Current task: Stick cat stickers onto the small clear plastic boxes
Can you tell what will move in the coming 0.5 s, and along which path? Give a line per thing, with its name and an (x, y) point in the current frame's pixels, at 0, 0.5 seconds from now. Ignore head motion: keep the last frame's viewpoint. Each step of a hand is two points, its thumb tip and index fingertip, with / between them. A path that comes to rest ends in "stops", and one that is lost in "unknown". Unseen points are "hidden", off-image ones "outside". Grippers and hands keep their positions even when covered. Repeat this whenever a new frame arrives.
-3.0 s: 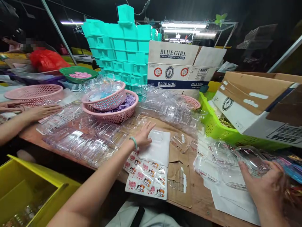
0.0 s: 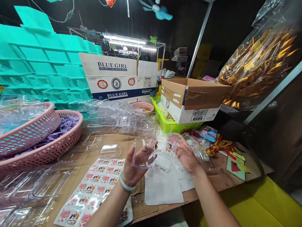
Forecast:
stack of clear stickered boxes: (144, 153) (122, 164)
clear plastic box with sticker: (172, 146) (157, 145)
left hand: (135, 144)/(154, 146) (113, 157)/(125, 155)
right hand: (175, 143)/(174, 132) (155, 165)/(156, 140)

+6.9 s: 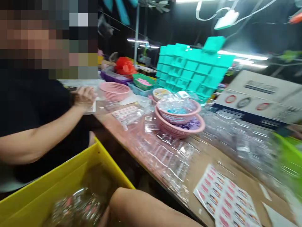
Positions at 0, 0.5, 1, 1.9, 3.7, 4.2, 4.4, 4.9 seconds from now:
cat sticker sheet: (236, 205) (236, 205) (236, 205) (236, 205) (236, 205) (236, 205) (236, 205) (234, 213)

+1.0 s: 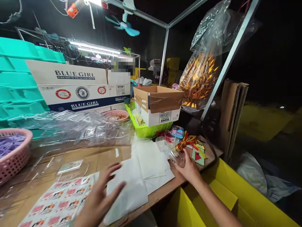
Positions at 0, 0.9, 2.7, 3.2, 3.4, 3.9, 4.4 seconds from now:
cat sticker sheet: (59, 203) (59, 203) (59, 203) (59, 203) (59, 203) outside (45, 222)
clear plastic box with sticker: (177, 156) (168, 135) hidden hidden hidden hidden hidden
left hand: (122, 180)/(122, 168) (132, 143)/(144, 147) unknown
right hand: (178, 162)/(185, 148) (168, 139)/(170, 129) unknown

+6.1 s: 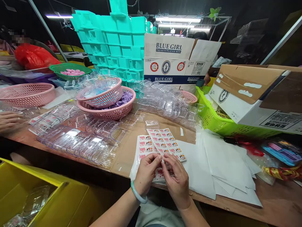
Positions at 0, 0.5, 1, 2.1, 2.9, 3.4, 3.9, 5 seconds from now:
cat sticker sheet: (166, 146) (165, 145) (165, 146) (156, 157) stops
small clear plastic box: (152, 125) (152, 125) (152, 125) (152, 125) (152, 143) (158, 153) (156, 154) (155, 154)
cat sticker: hidden hidden hidden (155, 147) (174, 138) (159, 151) (154, 153) (155, 154)
left hand: (162, 156)/(163, 161) (165, 158)/(164, 162) (166, 159)/(164, 162) (156, 150)/(159, 150) (156, 138)/(156, 131) (153, 147)/(154, 142) stops
right hand: (165, 165)/(163, 158) (166, 163)/(164, 161) (167, 165)/(166, 162) (161, 158)/(166, 143) (177, 139)/(176, 140) (163, 149)/(164, 152) (157, 152)/(159, 156) (156, 150)/(159, 154)

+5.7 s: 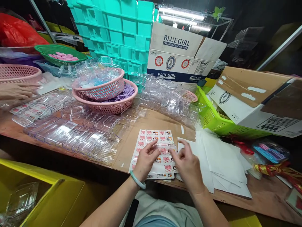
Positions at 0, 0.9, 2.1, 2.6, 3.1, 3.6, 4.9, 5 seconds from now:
cat sticker sheet: (157, 153) (157, 153) (165, 150) (162, 150) stops
small clear plastic box: (163, 151) (222, 150) stops
cat sticker: (164, 151) (218, 152) stops
left hand: (163, 149)/(159, 141) (147, 148)/(143, 142) (160, 164)/(152, 147) (161, 163)/(156, 142) (159, 162)/(152, 142) (159, 162)/(150, 142) (156, 159)/(150, 139) (156, 160)/(151, 138)
right hand: (173, 148)/(177, 143) (173, 176)/(176, 152) (161, 167)/(160, 154) (162, 162)/(157, 157) (160, 164)/(156, 157) (160, 163)/(157, 156) (159, 162)/(156, 155) (161, 159)/(157, 155)

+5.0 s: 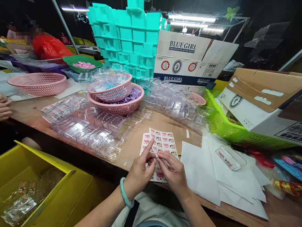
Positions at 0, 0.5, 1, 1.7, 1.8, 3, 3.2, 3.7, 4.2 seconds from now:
cat sticker sheet: (163, 150) (160, 150) (162, 163) stops
small clear plastic box: hidden (146, 114) (146, 114) (151, 106) (154, 114) (154, 150) (152, 152) (152, 151) (157, 151)
cat sticker: hidden (167, 150) (174, 147) (184, 142) (185, 134) (159, 148) (157, 151) (156, 151) (159, 153)
left hand: (155, 161)/(152, 139) (153, 165)/(150, 147) (155, 151)/(158, 149) (156, 115)/(157, 116) (159, 120)/(160, 122) (154, 145)/(158, 145) (153, 146)/(158, 145) (153, 146)/(158, 145) (159, 153)/(157, 145)
right hand: (160, 161)/(156, 156) (173, 147)/(170, 147) (163, 157)/(171, 142) (179, 141)/(181, 135) (177, 139)/(185, 131) (164, 149)/(163, 153) (160, 150)/(161, 156) (159, 150)/(161, 156) (168, 149)/(180, 137)

